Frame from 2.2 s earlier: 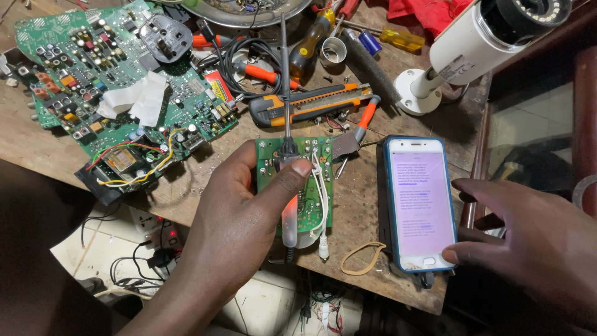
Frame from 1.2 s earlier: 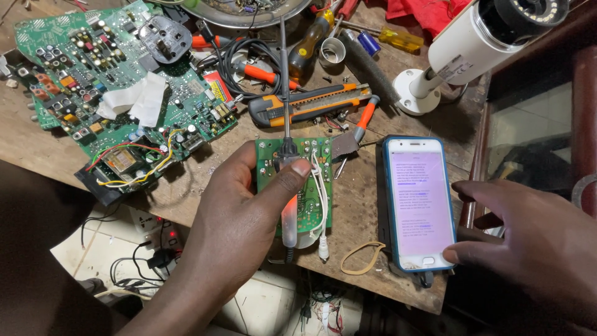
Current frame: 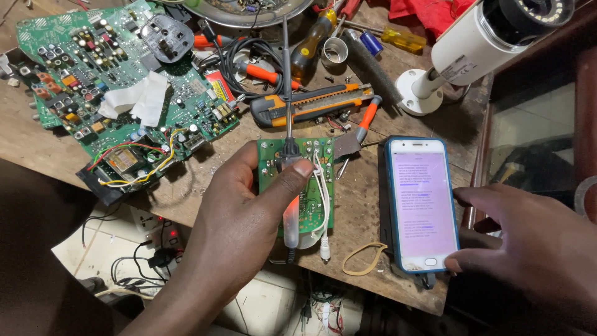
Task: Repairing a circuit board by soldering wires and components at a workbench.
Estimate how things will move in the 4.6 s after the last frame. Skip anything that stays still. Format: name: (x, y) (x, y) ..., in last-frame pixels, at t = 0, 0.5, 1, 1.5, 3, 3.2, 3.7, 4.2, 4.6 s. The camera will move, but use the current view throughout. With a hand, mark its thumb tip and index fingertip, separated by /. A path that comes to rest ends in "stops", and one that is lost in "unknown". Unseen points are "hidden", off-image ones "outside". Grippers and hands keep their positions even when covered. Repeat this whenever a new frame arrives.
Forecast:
right hand: (453, 266)/(469, 199) (452, 266)/(464, 212) (456, 266)/(469, 205) (435, 256)/(469, 211) (432, 259)/(465, 201) (430, 259)/(466, 198) (448, 217)/(485, 186) (435, 209)/(474, 163) (423, 229)/(424, 170)

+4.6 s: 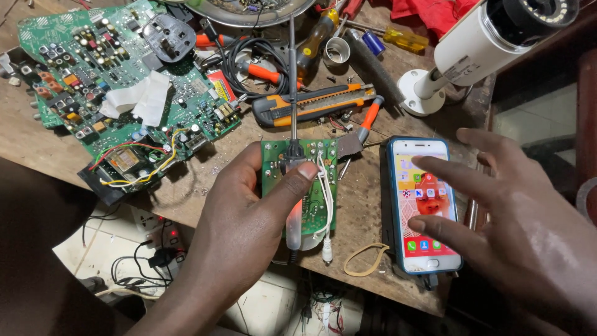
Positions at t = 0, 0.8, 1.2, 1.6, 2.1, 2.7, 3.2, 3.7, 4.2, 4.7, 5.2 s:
small green circuit board with white wires: (300, 187) (300, 187) (300, 187) (299, 188) (296, 192) (261, 153) (231, 143) (233, 141) (234, 140) (225, 143) (224, 145)
soldering iron with glowing translucent handle: (294, 151) (295, 151) (295, 153) (294, 153) (314, 165) (423, 123) (373, 190) (376, 200) (375, 201) (362, 212) (358, 215)
left hand: (303, 174)/(308, 172) (304, 175)/(309, 175) (304, 175)/(309, 174) (305, 176)/(311, 172) (312, 173)/(333, 188) (250, 139)/(273, 132) (236, 131)/(244, 130) (237, 132)/(244, 131) (239, 130)/(242, 136) (231, 131)/(234, 142) (232, 137)/(232, 143)
right hand: (424, 230)/(425, 171) (425, 238)/(424, 196) (456, 224)/(468, 173) (419, 194)/(418, 170) (312, 212)/(329, 157) (433, 153)/(400, 115) (373, 217)/(375, 196) (375, 228)/(381, 204) (374, 229)/(376, 209) (370, 238)/(369, 216) (362, 247)/(363, 228)

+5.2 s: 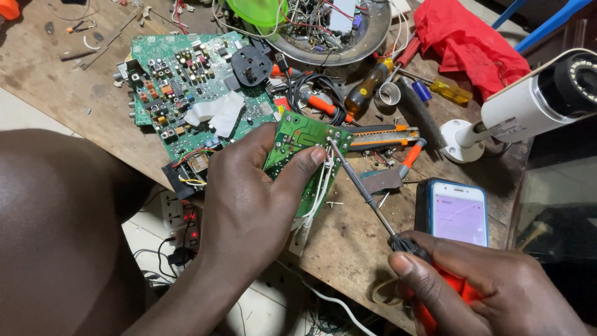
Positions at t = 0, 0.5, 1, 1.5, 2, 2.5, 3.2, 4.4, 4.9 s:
small green circuit board with white wires: (304, 164) (299, 166) (300, 165) (295, 162) (292, 160) (294, 161) (316, 174) (349, 200) (350, 202)
soldering iron with glowing translucent handle: (402, 246) (397, 248) (395, 250) (389, 249) (390, 243) (396, 239) (455, 222) (524, 222) (540, 218)
left hand: (314, 159)/(310, 163) (308, 161)/(306, 164) (308, 161)/(303, 171) (306, 158)/(307, 157) (302, 155)/(303, 152) (302, 157)/(303, 154) (326, 163)/(327, 165) (356, 193)/(361, 194) (358, 195)/(364, 199)
right hand: (405, 278)/(403, 259) (399, 282)/(399, 256) (395, 284)/(394, 257) (396, 280)/(382, 263) (393, 274)/(371, 258) (396, 269)/(389, 251) (437, 247)/(418, 226) (503, 271)/(530, 244) (510, 266)/(551, 258)

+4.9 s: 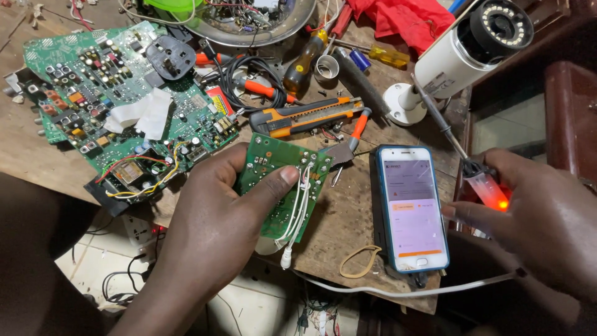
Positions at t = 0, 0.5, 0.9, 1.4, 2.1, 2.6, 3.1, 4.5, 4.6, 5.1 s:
soldering iron with glowing translucent handle: (472, 169) (455, 184) (464, 185) (459, 175) (452, 179) (429, 190) (443, 182) (449, 178) stops
right hand: (452, 219)/(486, 204) (448, 239)/(465, 211) (448, 234)/(472, 206) (440, 212)/(475, 214) (432, 219)/(464, 211) (418, 252)/(427, 204) (427, 240)/(450, 198) (431, 221)/(466, 219) (432, 216)/(461, 209) (428, 212)/(463, 206)

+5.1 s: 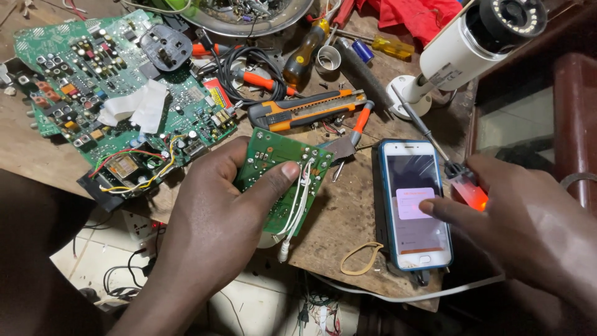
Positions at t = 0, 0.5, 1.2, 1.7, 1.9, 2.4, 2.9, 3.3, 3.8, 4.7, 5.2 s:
soldering iron with glowing translucent handle: (454, 171) (432, 185) (445, 180) (447, 180) (450, 183) (445, 186) (453, 179) (440, 191) (450, 185) (441, 188) (465, 166)
right hand: (432, 208)/(468, 202) (416, 242)/(445, 214) (435, 234)/(464, 204) (437, 236)/(457, 197) (443, 240)/(468, 202) (444, 243)/(467, 208) (436, 231)/(471, 214) (435, 252)/(459, 214) (446, 239)/(476, 212) (431, 245)/(463, 213) (442, 198)/(486, 208)

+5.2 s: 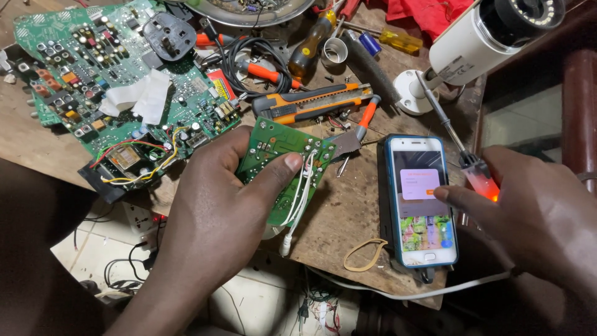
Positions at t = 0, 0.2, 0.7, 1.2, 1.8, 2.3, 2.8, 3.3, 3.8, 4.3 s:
small green circuit board with white wires: (284, 173) (283, 174) (283, 174) (299, 192) (305, 185) (299, 165) (303, 148) (291, 150) (291, 151) (296, 149)
soldering iron with glowing translucent handle: (469, 161) (468, 158) (476, 155) (419, 145) (401, 145) (437, 130) (445, 133) (428, 141) (432, 139) (437, 135)
left hand: (289, 165)/(295, 170) (290, 165)/(296, 170) (288, 165)/(295, 170) (299, 185)/(313, 181) (306, 198)/(310, 180) (297, 171)/(265, 123) (328, 185)/(327, 167) (310, 186)/(312, 168) (311, 182)/(317, 171) (303, 174)/(303, 159)
right hand: (445, 194)/(490, 205) (442, 189)/(491, 202) (446, 188)/(491, 205) (379, 178)/(385, 175) (340, 185)/(349, 159) (361, 170)/(382, 172) (365, 170)/(402, 177) (347, 177)/(380, 181) (352, 178)/(388, 180) (357, 174)/(392, 179)

